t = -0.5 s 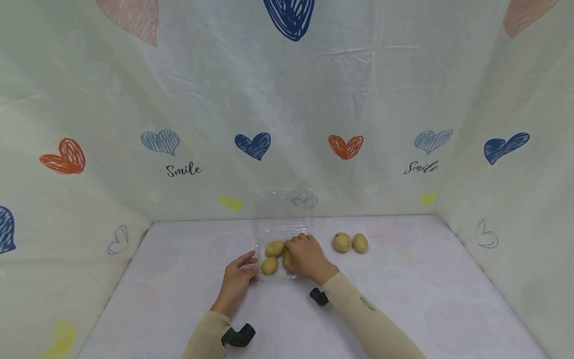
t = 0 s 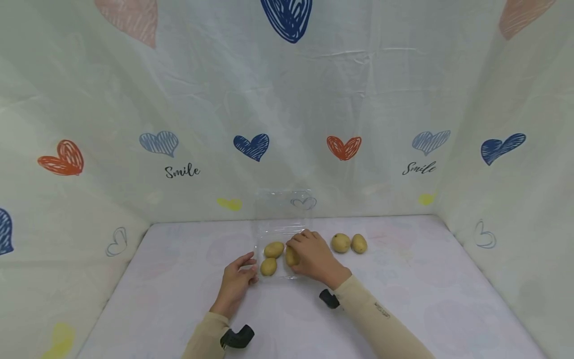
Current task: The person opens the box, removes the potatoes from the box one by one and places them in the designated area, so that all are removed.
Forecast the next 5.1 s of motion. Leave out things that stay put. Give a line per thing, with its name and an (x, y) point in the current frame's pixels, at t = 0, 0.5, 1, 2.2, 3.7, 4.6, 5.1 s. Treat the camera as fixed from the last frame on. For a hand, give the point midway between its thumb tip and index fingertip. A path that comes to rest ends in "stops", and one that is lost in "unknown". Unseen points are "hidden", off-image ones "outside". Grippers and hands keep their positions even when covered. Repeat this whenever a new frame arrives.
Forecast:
yellow potato: (291, 256) (300, 254) (312, 254) (355, 249) (377, 245) stops
right hand: (286, 259) (294, 257) (306, 257) (351, 252) (375, 249) stops

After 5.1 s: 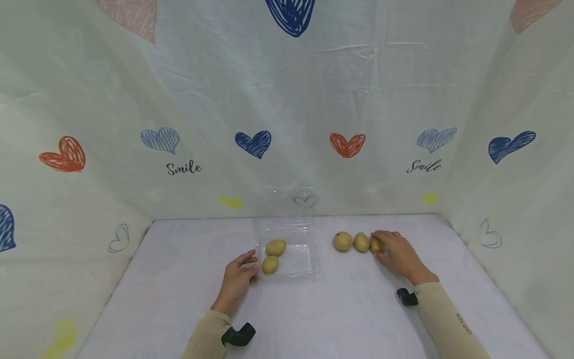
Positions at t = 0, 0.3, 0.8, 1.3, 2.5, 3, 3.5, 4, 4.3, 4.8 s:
right hand: (374, 247) (373, 244) (349, 247) (315, 253) (277, 259) (271, 262) (267, 265) stops

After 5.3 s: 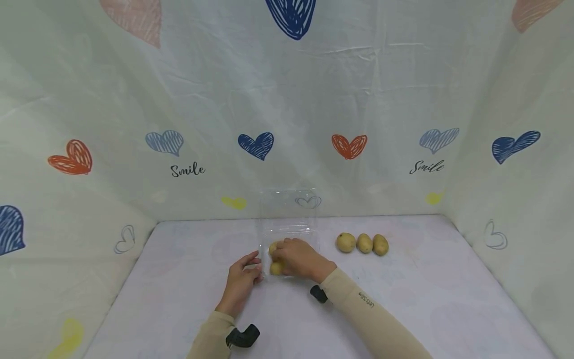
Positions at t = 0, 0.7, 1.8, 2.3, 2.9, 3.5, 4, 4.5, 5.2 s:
yellow potato: (277, 267) (287, 261) (290, 263) (294, 259) (317, 249) (340, 255) (350, 263) stops
right hand: (275, 270) (283, 261) (286, 265) (291, 260) (312, 253) (337, 258) (348, 265) stops

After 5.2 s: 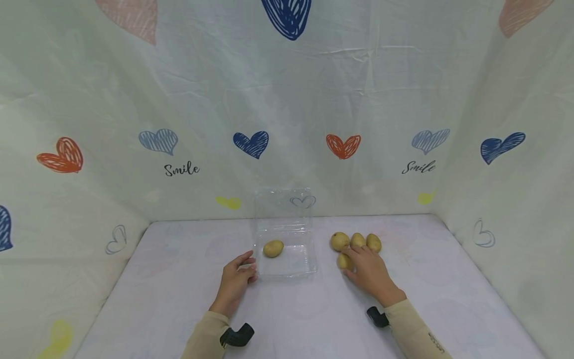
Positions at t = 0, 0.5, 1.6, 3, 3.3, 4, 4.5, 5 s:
right hand: (342, 264) (342, 263) (315, 258) (276, 256) (273, 256) (269, 257) (270, 261) (266, 265)

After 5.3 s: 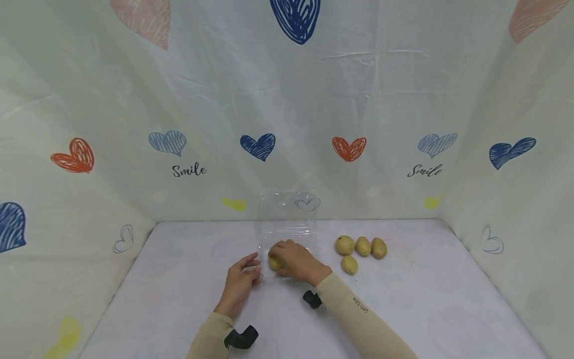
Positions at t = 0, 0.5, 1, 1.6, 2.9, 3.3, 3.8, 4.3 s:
yellow potato: (276, 261) (275, 260) (278, 261) (288, 254) (331, 255) (345, 258) (359, 261) (371, 264)
right hand: (270, 268) (269, 267) (270, 263) (281, 263) (325, 265) (339, 266) (356, 269) (366, 270)

